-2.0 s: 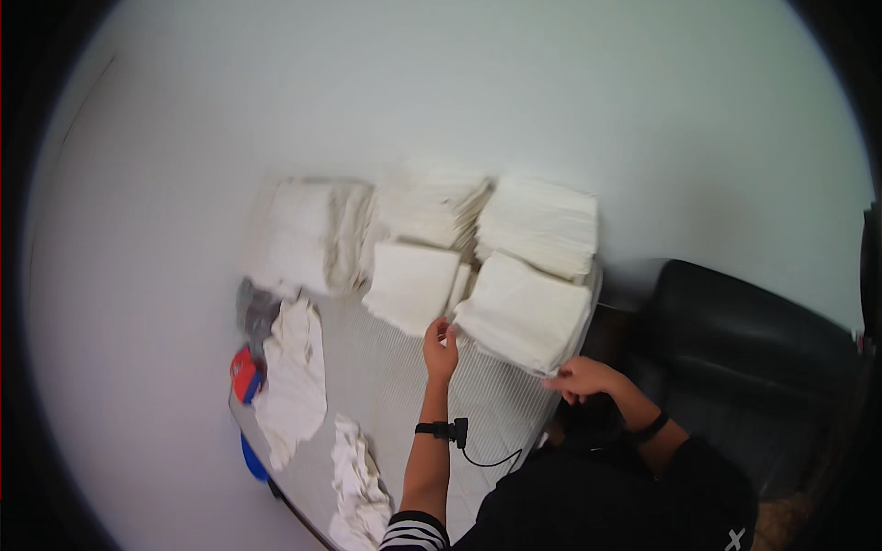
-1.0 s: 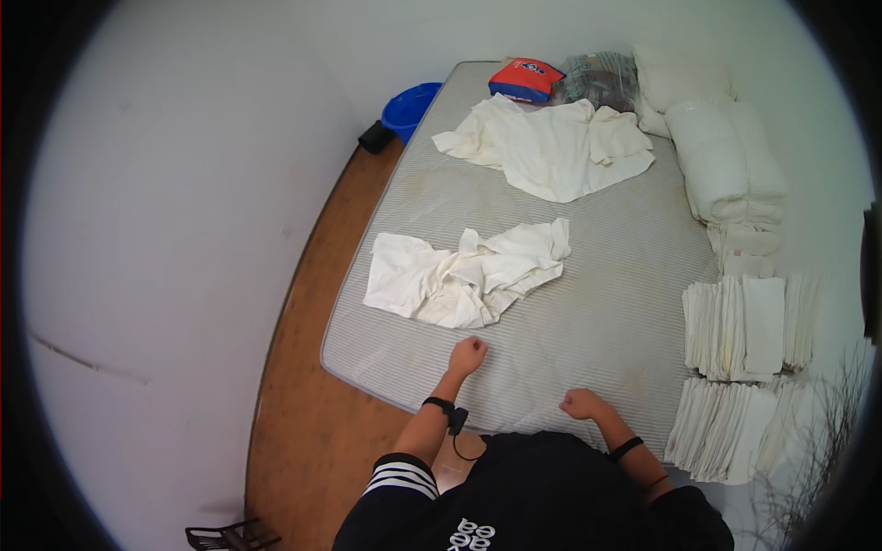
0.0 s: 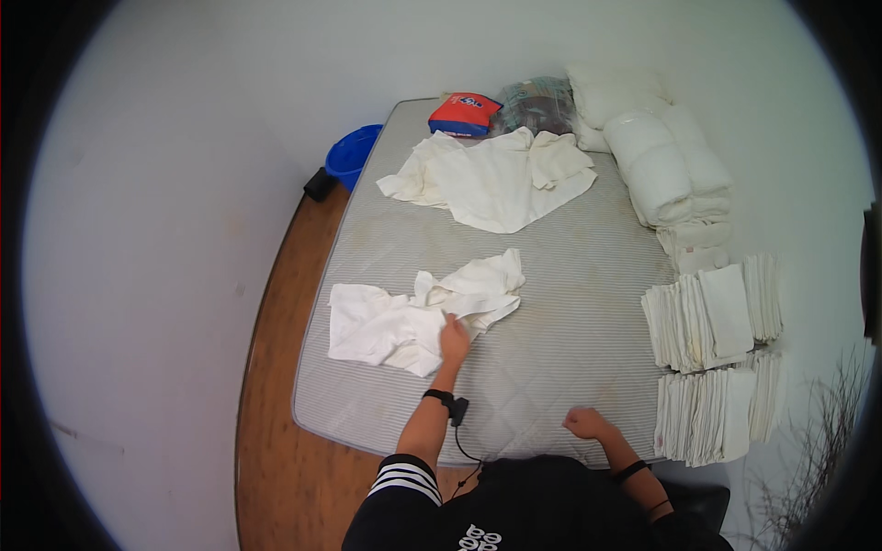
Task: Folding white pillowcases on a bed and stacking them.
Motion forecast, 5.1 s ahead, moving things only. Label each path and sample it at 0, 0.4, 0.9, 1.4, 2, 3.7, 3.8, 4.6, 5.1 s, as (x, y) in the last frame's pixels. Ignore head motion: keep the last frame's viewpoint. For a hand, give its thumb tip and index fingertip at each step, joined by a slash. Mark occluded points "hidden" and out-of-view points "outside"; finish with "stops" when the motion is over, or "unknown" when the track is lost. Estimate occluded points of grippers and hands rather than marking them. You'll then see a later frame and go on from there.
white pillowcase with yellowish stain: (416, 332) (491, 359) (603, 383) (541, 432) (690, 221) (557, 430) stops
left hand: (461, 321)/(459, 318) (591, 387)/(592, 376) (501, 363)/(509, 349) (489, 469)/(484, 461) (508, 181)/(530, 155) (482, 388)/(476, 390) (482, 388)/(476, 390) (492, 394)/(489, 393) (488, 383)/(484, 387)
right hand: (564, 422)/(569, 417) (588, 374)/(590, 358) (685, 371)/(683, 364) (614, 468)/(608, 472) (772, 263)/(774, 251) (636, 413)/(639, 413) (636, 412)/(639, 412) (632, 412)/(633, 414) (636, 409)/(638, 409)

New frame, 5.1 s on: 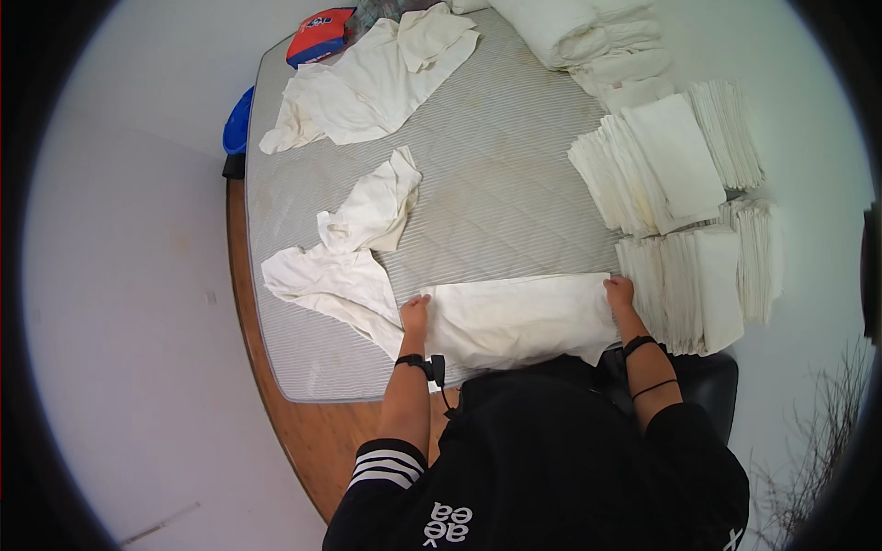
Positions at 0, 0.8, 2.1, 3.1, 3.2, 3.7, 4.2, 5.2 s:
white pillowcase with yellowish stain: (520, 320) (493, 206) (506, 311) (506, 306) (505, 310) (507, 309) (470, 312) (467, 314)
left hand: (428, 296)/(427, 300) (347, 270)/(348, 267) (416, 363)/(415, 362) (496, 327)/(494, 307) (473, 325)/(468, 303) (425, 329)/(407, 319) (429, 326)/(422, 321) (426, 307)/(418, 304)
right hand: (604, 281)/(608, 279) (638, 237)/(639, 230) (615, 335)/(611, 326) (507, 328)/(504, 307) (527, 321)/(523, 298) (595, 299)/(609, 298) (488, 304)/(500, 303) (522, 329)/(529, 327)

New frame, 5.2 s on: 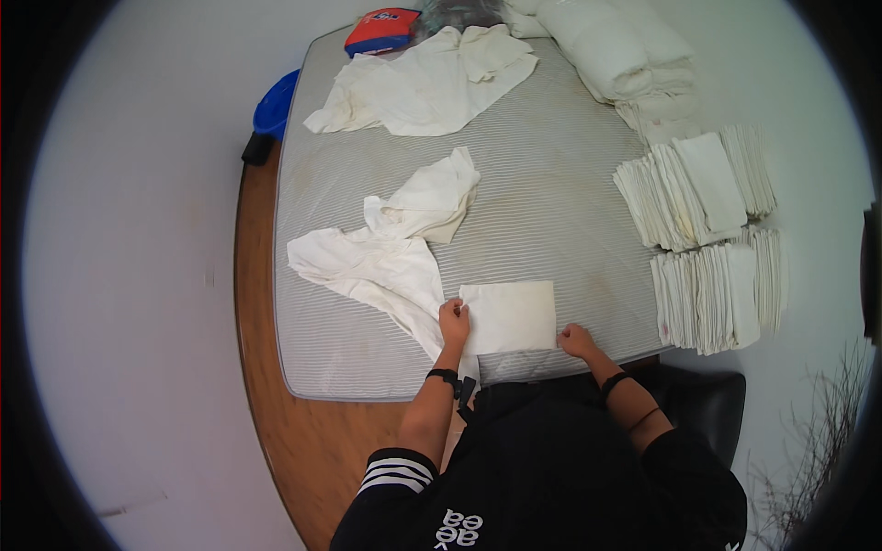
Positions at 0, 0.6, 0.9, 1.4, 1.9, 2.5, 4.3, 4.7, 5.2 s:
white pillowcase with yellowish stain: (509, 317) (527, 316) (649, 288) (746, 303) stops
white pillowcase: (380, 275) (380, 275) (380, 275) (380, 275) (380, 275) (380, 275) (414, 295) (434, 306) (455, 316)
left hand: (468, 306)/(460, 302) (482, 316)/(478, 309) (589, 261)/(584, 253) (712, 240)/(711, 225) (650, 255)/(646, 251) (448, 386)/(438, 390) (453, 313)/(472, 295) (456, 323)/(460, 306) (546, 317)/(517, 292)
right hand: (560, 335)/(565, 335) (546, 315)/(546, 313) (650, 310)/(647, 299) (729, 327)/(718, 325) (705, 383)/(696, 391) (581, 330)/(583, 333) (497, 311)/(489, 321) (510, 293)/(484, 295) (520, 304)/(498, 307)

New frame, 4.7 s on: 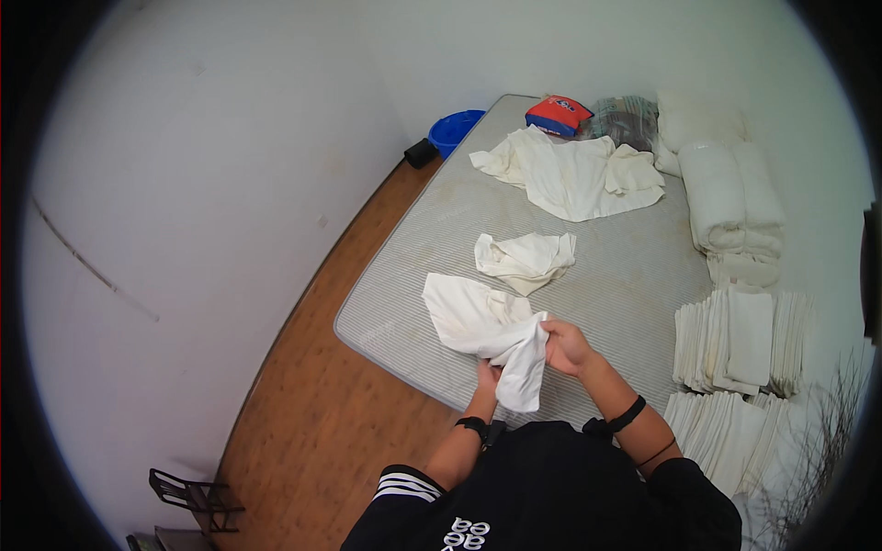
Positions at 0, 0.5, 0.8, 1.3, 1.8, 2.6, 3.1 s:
white pillowcase: (485, 325) (502, 337) (522, 324) (556, 350) (528, 378) (654, 181) (608, 320)
left hand: (492, 351)/(503, 344) (559, 376)/(548, 342) (503, 346)/(503, 335) (510, 360)/(497, 348) (454, 447)/(455, 444) (507, 134)/(515, 125) (489, 367)/(495, 362)
right hand: (542, 322)/(524, 317) (543, 335)/(528, 332) (601, 313)/(590, 308) (626, 388)/(622, 384) (607, 481)/(604, 480) (763, 265)/(765, 251) (641, 431)/(638, 422)

